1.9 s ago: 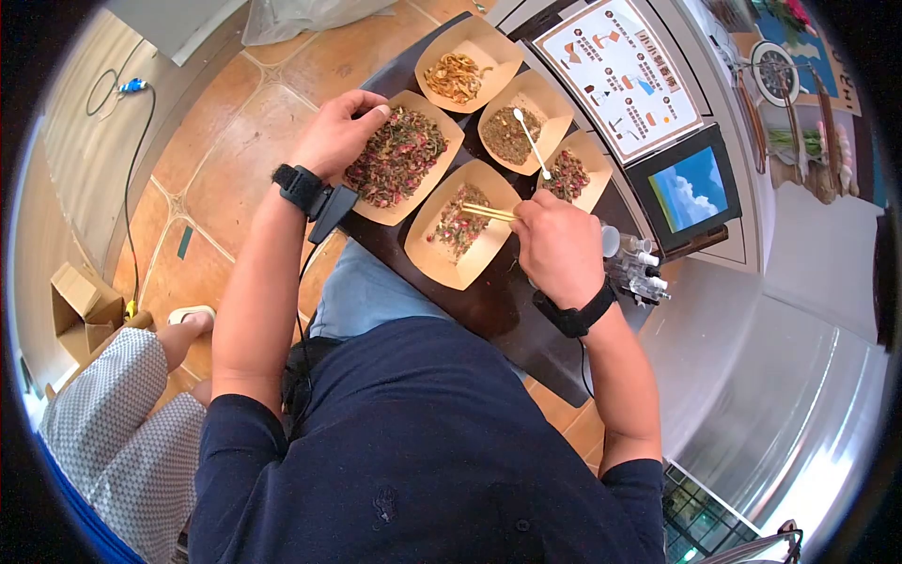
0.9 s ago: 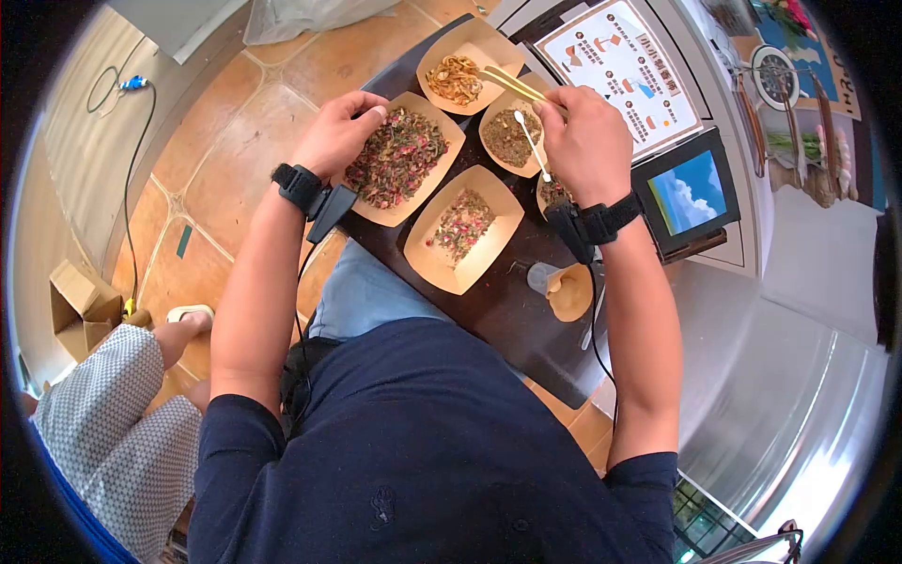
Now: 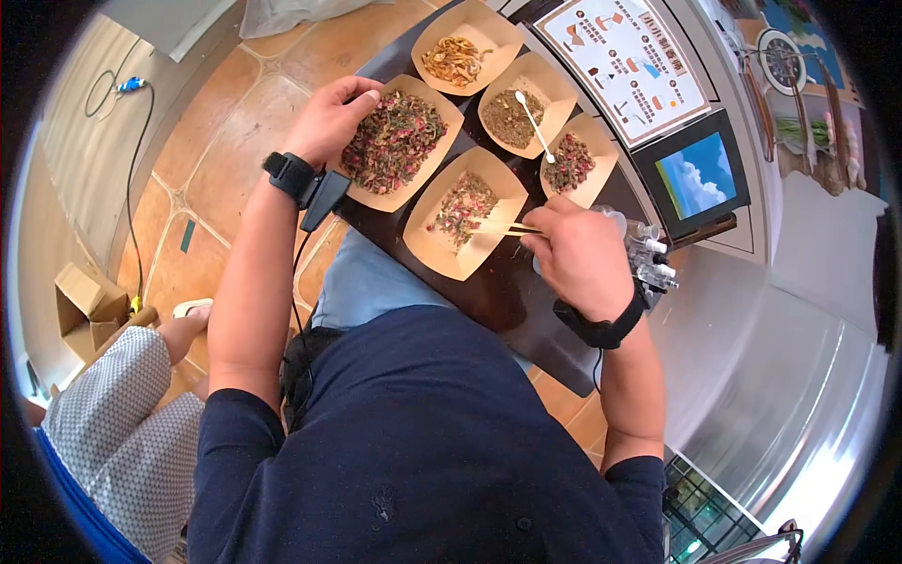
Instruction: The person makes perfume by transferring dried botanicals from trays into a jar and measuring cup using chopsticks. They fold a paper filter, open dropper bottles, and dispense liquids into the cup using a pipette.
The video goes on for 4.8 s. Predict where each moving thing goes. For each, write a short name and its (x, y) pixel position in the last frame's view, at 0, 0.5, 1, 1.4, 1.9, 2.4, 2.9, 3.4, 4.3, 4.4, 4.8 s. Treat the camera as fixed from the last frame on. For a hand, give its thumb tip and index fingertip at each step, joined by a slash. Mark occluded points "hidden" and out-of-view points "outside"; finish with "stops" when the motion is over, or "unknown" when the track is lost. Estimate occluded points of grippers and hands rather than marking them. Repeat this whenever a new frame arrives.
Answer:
pair of wooden chopsticks: (513, 228) (480, 227) (467, 229) (555, 205) (627, 185) (501, 207) (485, 196) (490, 199) (531, 190) (581, 177) (626, 185)
right hand: (529, 237)/(541, 236) (504, 242)/(517, 236) (499, 238)/(505, 238) (587, 223)/(593, 218) (644, 205)/(650, 200) (525, 220)/(537, 221) (519, 215)/(520, 213) (514, 214)/(524, 218) (556, 209)/(566, 210) (606, 203)/(612, 201) (639, 207)/(644, 202)

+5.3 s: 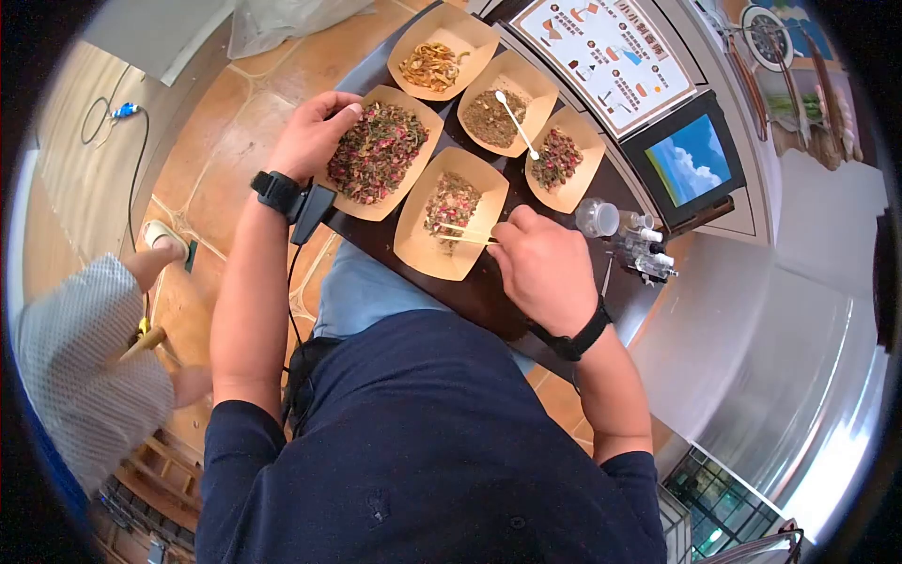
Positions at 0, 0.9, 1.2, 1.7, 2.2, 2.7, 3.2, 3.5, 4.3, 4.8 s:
pair of wooden chopsticks: (475, 235) (476, 236) (480, 226) (485, 216) (497, 212) (491, 214) (488, 218) (500, 211) (495, 222) (492, 216)
right hand: (500, 248)/(512, 250) (508, 253)/(512, 253) (512, 249)/(515, 248) (507, 238)/(518, 241) (519, 232)/(530, 234) (511, 234)/(523, 235) (513, 230)/(523, 236) (525, 226)/(534, 230) (514, 237)/(525, 234) (516, 228)/(524, 231)

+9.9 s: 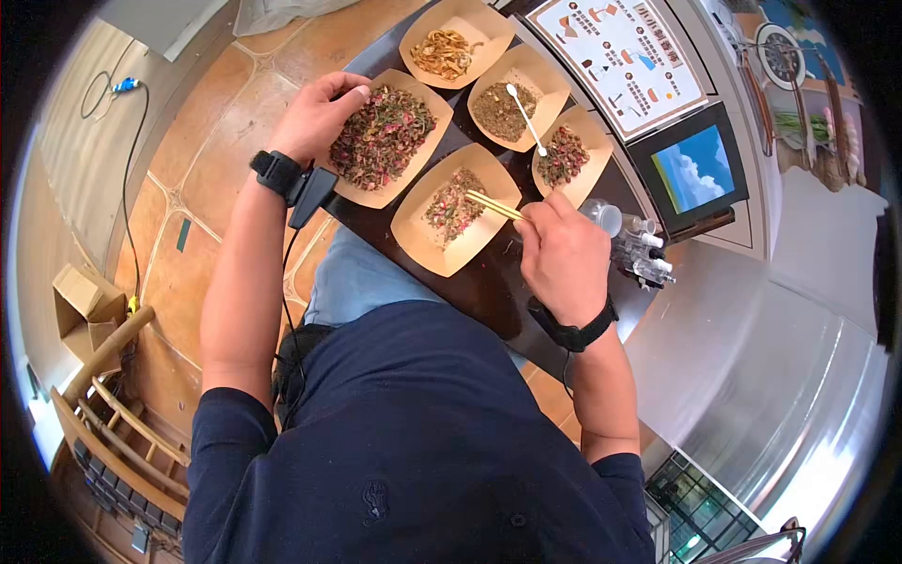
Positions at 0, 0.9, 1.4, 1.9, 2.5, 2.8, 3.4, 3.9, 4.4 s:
pair of wooden chopsticks: (500, 209) (510, 207) (521, 207) (609, 190) (467, 178) (449, 163) (419, 155) (399, 185) (423, 159)
right hand: (522, 223)/(534, 228) (533, 223)/(542, 229) (549, 221)/(553, 223) (629, 210)/(633, 209) (491, 204)/(505, 195) (467, 199)/(476, 186) (449, 197)/(448, 180) (431, 217)/(431, 196) (454, 203)/(447, 173)

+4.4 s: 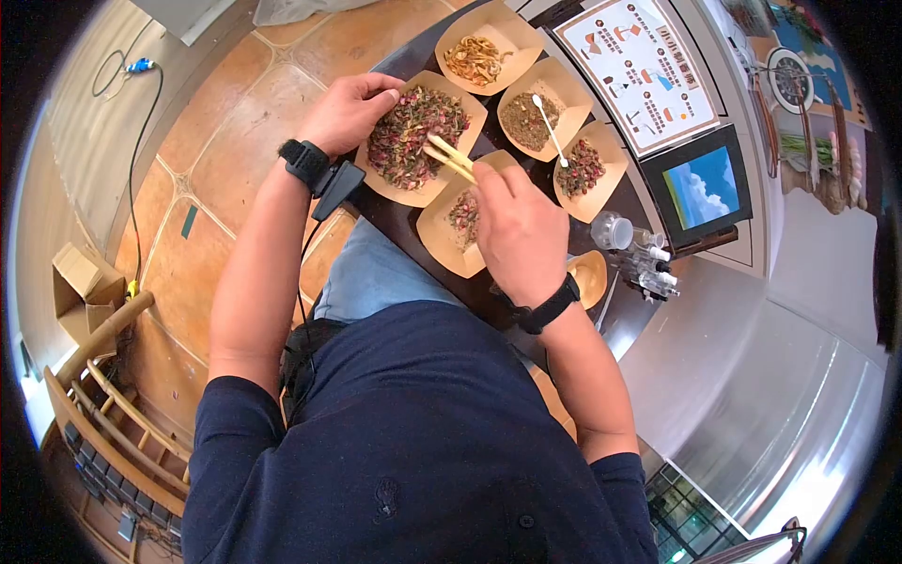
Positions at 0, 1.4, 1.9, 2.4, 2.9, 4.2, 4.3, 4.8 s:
pair of wooden chopsticks: (457, 161) (498, 233) (540, 226) (626, 212) (641, 212) (601, 302) (602, 299) (612, 294)
paper tray heaped with dried leaves and petals: (417, 138) (419, 142) (418, 142) (419, 141) (416, 142) (522, 182) stops
left hand: (396, 93)/(402, 92) (406, 98)/(406, 94) (405, 99)/(406, 93) (404, 97)/(406, 92) (402, 96)/(405, 92) (572, 191)/(571, 186) (585, 209)/(582, 208) (589, 264)/(582, 244)
right hand: (483, 206)/(480, 176) (516, 253)/(524, 247) (563, 249)/(565, 243) (639, 235)/(638, 229) (649, 238)/(652, 231) (604, 318)/(609, 314) (605, 315)/(611, 311) (610, 312)/(614, 311)

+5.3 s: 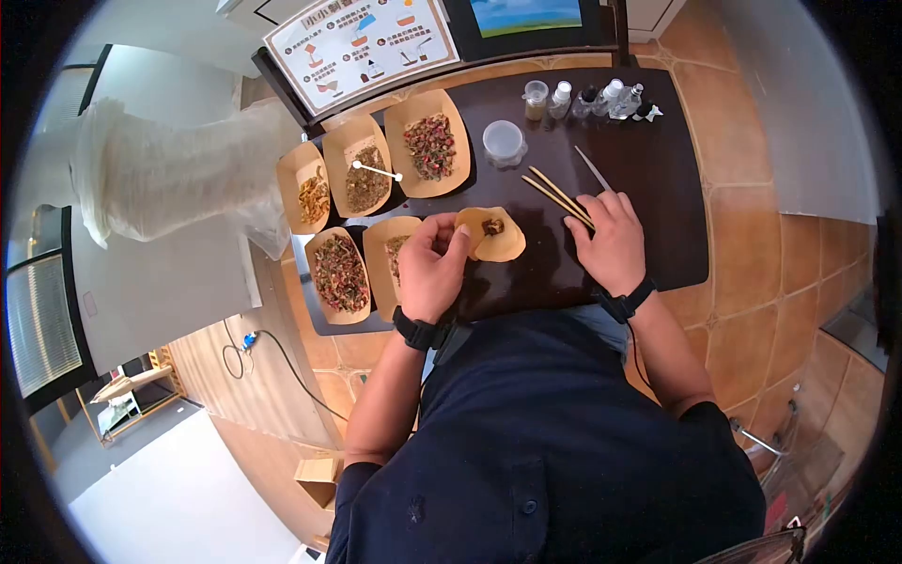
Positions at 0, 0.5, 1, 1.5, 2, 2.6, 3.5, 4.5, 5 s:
right hand: (572, 221)/(579, 204) (510, 259)/(506, 202) (515, 249)/(509, 236) (513, 249)/(510, 237) (517, 252)/(509, 244) (520, 254)/(511, 244) stops

